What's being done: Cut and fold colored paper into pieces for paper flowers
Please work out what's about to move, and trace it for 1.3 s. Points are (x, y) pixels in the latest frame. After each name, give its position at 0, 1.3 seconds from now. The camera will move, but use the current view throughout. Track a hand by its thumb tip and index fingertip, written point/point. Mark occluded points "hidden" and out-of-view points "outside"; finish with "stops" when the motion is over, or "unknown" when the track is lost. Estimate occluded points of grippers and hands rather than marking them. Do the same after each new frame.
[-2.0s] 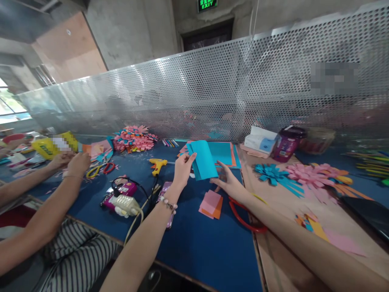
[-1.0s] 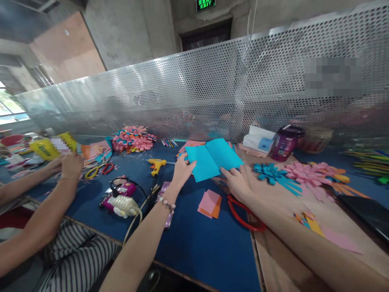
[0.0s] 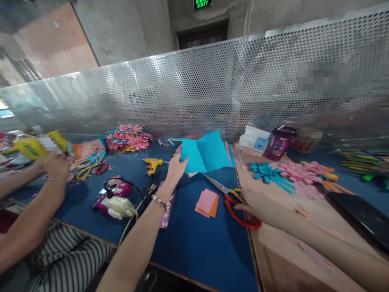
blue paper sheet: (205, 153) (189, 138)
scissors with red and yellow handles: (234, 200) (239, 189)
left hand: (187, 159)/(187, 159) (179, 149)/(178, 145)
right hand: (239, 204)/(238, 191) (237, 191)/(230, 189)

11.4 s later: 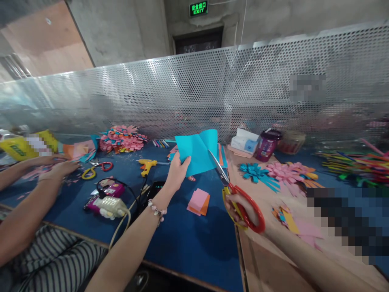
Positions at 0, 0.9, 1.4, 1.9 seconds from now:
blue paper sheet: (198, 152) (209, 154) (215, 154) (217, 153)
left hand: (190, 157)/(189, 150) (196, 158)/(198, 150) (201, 160)/(200, 153) (200, 159)/(201, 151)
right hand: (226, 193)/(228, 207) (225, 191)/(220, 200) (225, 189)/(221, 202) (225, 193)/(222, 208)

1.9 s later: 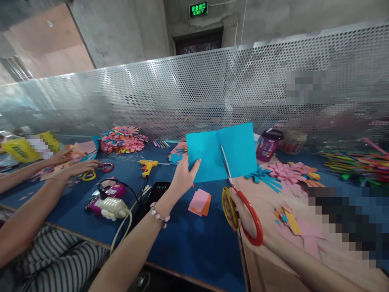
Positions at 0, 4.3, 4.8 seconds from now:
blue paper sheet: (219, 153) (217, 160) (218, 162)
left hand: (201, 160)/(202, 151) (207, 165)/(208, 156) (208, 166)/(209, 156)

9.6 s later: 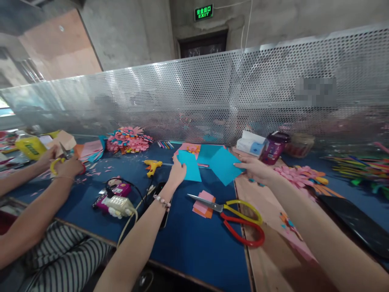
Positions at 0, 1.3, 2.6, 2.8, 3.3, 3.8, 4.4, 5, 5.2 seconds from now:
blue paper sheet: (190, 165) (173, 147) (203, 168) stops
blue paper half sheet: (225, 165) (211, 132) (213, 149) stops
left hand: (185, 164)/(176, 154) (176, 150)/(168, 147) (198, 161)/(193, 149) (200, 165)/(201, 159) (198, 163)/(199, 160) stops
right hand: (233, 165)/(232, 164) (224, 140)/(219, 134) (209, 166)/(207, 167) (210, 166)/(207, 167) (211, 163)/(209, 161) stops

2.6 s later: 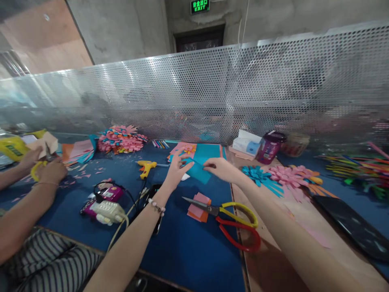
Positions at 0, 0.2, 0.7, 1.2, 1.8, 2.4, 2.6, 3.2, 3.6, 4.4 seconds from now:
blue paper sheet: (198, 170) (199, 174) (198, 170) (198, 170) (199, 170) (199, 170) (200, 171) (201, 179) stops
left hand: (193, 163)/(187, 150) (195, 167)/(196, 160) (193, 165)/(194, 162) (191, 164)/(193, 161) (192, 165)/(193, 161) (192, 165)/(193, 162) (193, 165)/(194, 163) (195, 174)/(196, 173) stops
right hand: (204, 167)/(202, 169) (206, 168)/(202, 169) (206, 165)/(204, 162) (207, 163)/(205, 162) (208, 163)/(206, 163) (208, 164)/(206, 163) (208, 165)/(207, 163) (208, 172)/(207, 172) (206, 171)/(204, 170) (206, 174)/(204, 172)

